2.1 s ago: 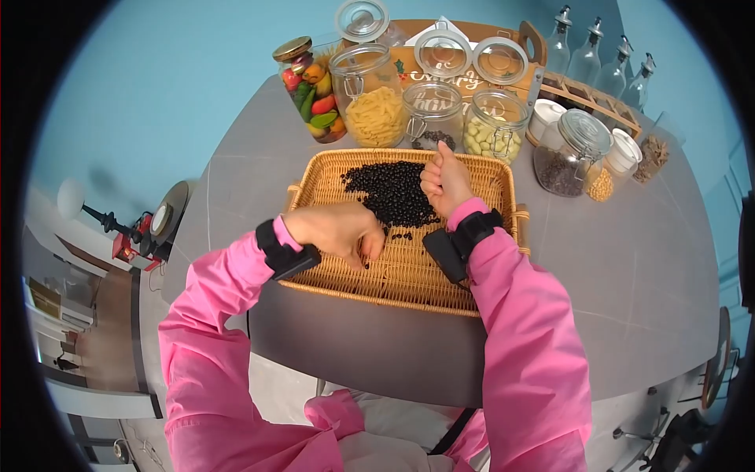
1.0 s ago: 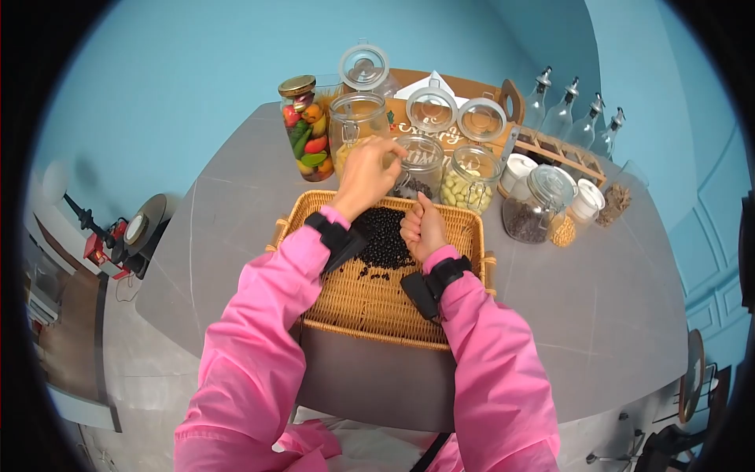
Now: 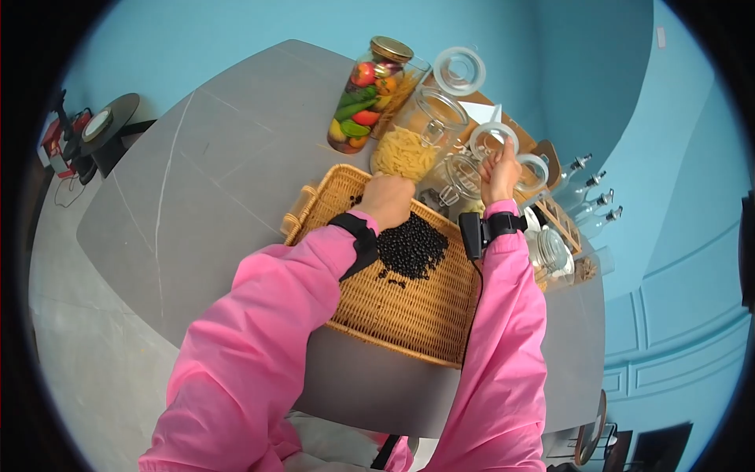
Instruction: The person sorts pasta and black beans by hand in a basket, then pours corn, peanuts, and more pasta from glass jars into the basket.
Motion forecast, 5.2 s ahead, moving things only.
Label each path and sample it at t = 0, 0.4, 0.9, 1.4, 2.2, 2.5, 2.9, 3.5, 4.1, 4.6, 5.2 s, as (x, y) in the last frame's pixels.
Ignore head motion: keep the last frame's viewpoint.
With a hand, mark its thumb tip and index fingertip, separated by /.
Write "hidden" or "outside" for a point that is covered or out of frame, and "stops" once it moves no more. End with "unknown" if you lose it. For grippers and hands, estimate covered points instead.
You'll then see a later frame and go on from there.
left hand: (398, 203)/(399, 202) (399, 207)/(399, 205) (398, 207)/(402, 207) (399, 207)/(400, 205) (396, 203)/(401, 199) (391, 193)/(396, 187) (372, 208)/(381, 197) (379, 207)/(382, 199) (374, 241)/(387, 207) (397, 251)/(414, 217) (412, 242)/(415, 224)
right hand: (512, 138)/(501, 162) (500, 132)/(488, 156) (468, 137)/(460, 168) (455, 152)/(457, 168) (458, 173)/(461, 177) (460, 223)/(473, 221) (427, 273)/(451, 251) (442, 227)/(453, 220) (411, 283)/(443, 240) (410, 261)/(430, 225) (417, 251)/(425, 234)

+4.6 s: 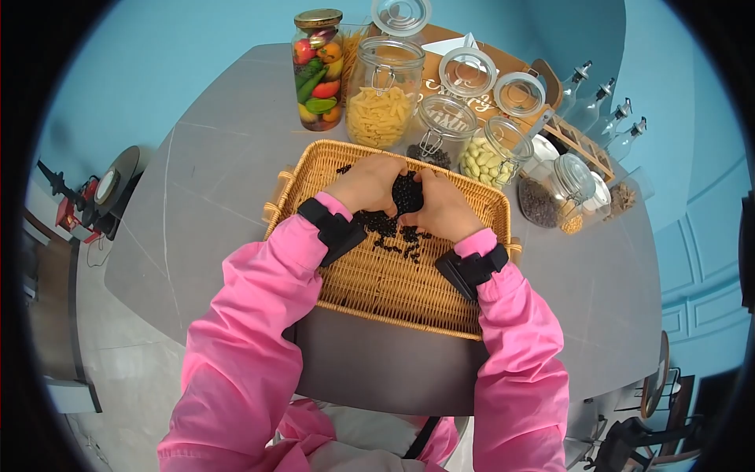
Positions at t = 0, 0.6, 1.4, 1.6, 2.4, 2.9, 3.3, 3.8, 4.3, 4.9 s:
left hand: (389, 214)/(400, 173) (402, 201)/(403, 181) (416, 189)/(416, 181) (417, 188)/(418, 183) (415, 159)/(404, 173) (410, 149)/(398, 173) (403, 152)/(396, 174) (408, 154)/(409, 176) (407, 152)/(405, 176) (404, 152)/(400, 173)
right hand: (405, 221)/(420, 178) (410, 209)/(417, 189) (422, 173)/(414, 179) (425, 171)/(414, 180) (443, 166)/(446, 179) (460, 147)/(465, 171) (475, 67)/(479, 85) (462, 68)/(465, 81) (458, 70)/(459, 82) (442, 93)/(443, 103)

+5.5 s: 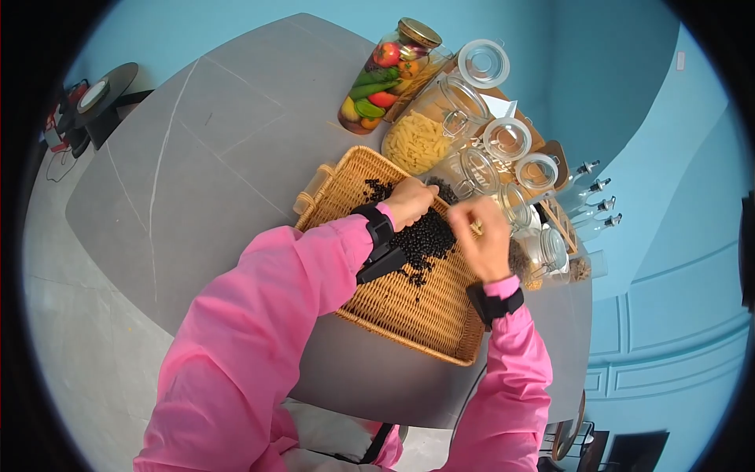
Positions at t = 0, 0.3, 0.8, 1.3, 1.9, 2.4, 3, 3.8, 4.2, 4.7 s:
black beans: (423, 238) (414, 235) (414, 223) (417, 219) (413, 223) (414, 221) (415, 222) (413, 228) stops
left hand: (438, 187)/(428, 204) (437, 170)/(429, 188) (433, 164)/(425, 181) (433, 165)/(422, 182) (435, 167)/(423, 184) (443, 173)/(427, 190) (520, 144)/(504, 156) (519, 145)/(506, 160) (511, 142)/(504, 157) (504, 145)/(504, 152)
right hand: (455, 214)/(464, 211) (401, 279)/(408, 233) (393, 243)/(402, 226) (392, 234)/(406, 225) (433, 211)/(436, 221) (466, 221)/(460, 230) stops

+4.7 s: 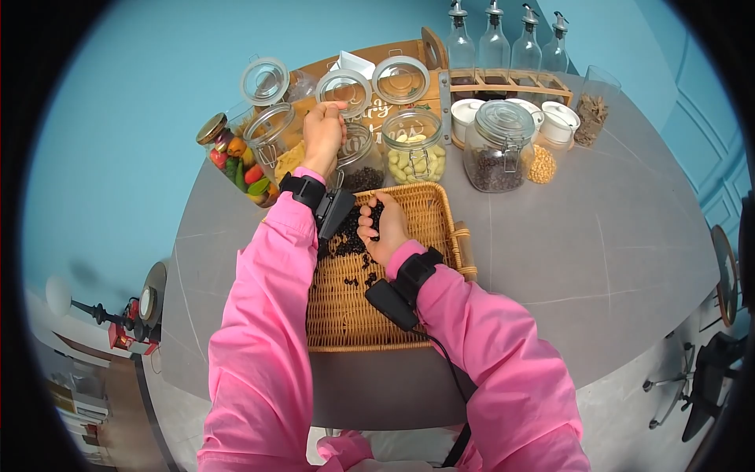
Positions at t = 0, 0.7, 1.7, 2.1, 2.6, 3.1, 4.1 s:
left hand: (334, 106)/(346, 107) (350, 112)/(355, 115) (373, 238)/(370, 211) (389, 248)/(379, 224) (380, 234)/(378, 224) (377, 221)/(366, 214) (348, 191)/(346, 217)
right hand: (378, 194)/(375, 204) (376, 194)/(374, 203) (408, 176)/(403, 188) (410, 175)/(405, 188) (409, 175)/(404, 189) (407, 177)/(402, 190) (379, 190)/(376, 204)

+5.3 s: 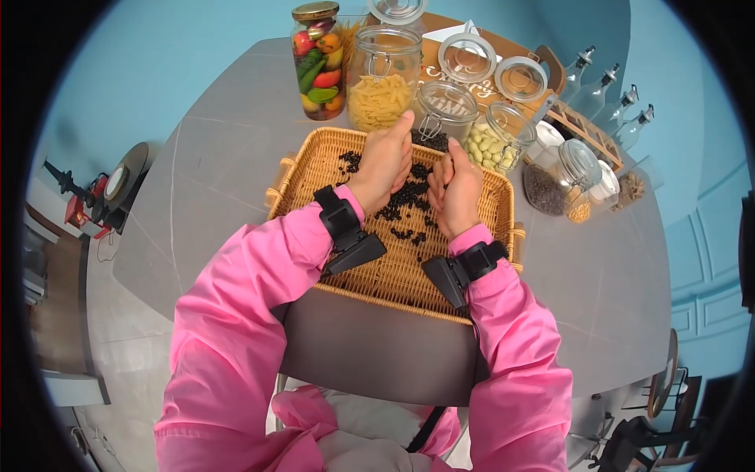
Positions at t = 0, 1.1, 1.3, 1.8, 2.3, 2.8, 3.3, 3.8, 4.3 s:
black beans: (412, 194) (409, 201) (410, 202) (409, 207) (408, 205) (400, 203) (403, 206) (395, 200) (388, 198)
left hand: (409, 113)/(396, 153) (414, 124)/(401, 157) (414, 126)/(415, 152) (410, 122)/(394, 158) (412, 129)/(407, 160) (413, 115)/(418, 155) (402, 158)/(400, 178) (392, 151)/(387, 162) (372, 138)/(368, 147)
right hand: (455, 140)/(451, 176) (448, 145)/(448, 179) (452, 138)/(439, 173) (447, 148)/(447, 182) (434, 148)/(432, 169) (435, 144)/(422, 162) (444, 245)/(439, 266) (415, 217)/(394, 231) (378, 253)/(359, 265)

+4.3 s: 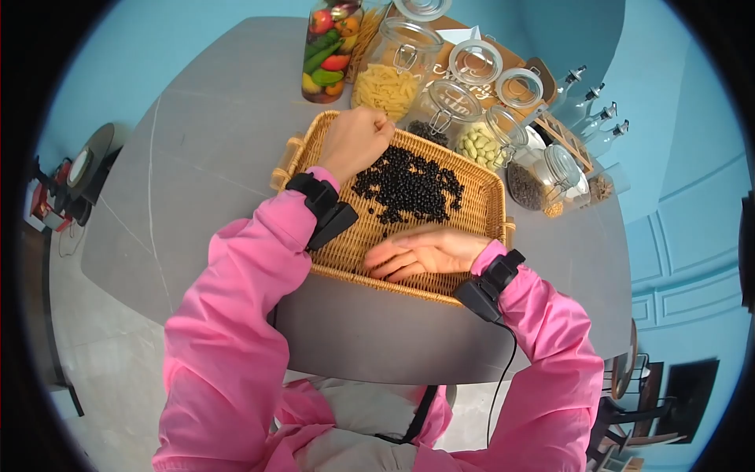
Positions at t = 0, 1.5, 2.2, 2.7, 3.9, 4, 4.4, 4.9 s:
black beans: (409, 186) (414, 172) (415, 169) (419, 176) (418, 182) (418, 183) (416, 189) (410, 196)
left hand: (389, 127)/(381, 135) (394, 191)/(398, 152) (413, 180)/(414, 169) (427, 169)/(428, 165) (426, 127)/(419, 144) (428, 127)/(420, 144) (446, 130)/(429, 158) (424, 159)/(413, 181)
right hand: (400, 239)/(375, 251) (420, 200)/(429, 166) (419, 175)/(419, 160) (432, 150)/(425, 159) (455, 143)/(449, 154) (456, 141)/(449, 153) (451, 135)/(434, 154) (448, 176)/(439, 190)

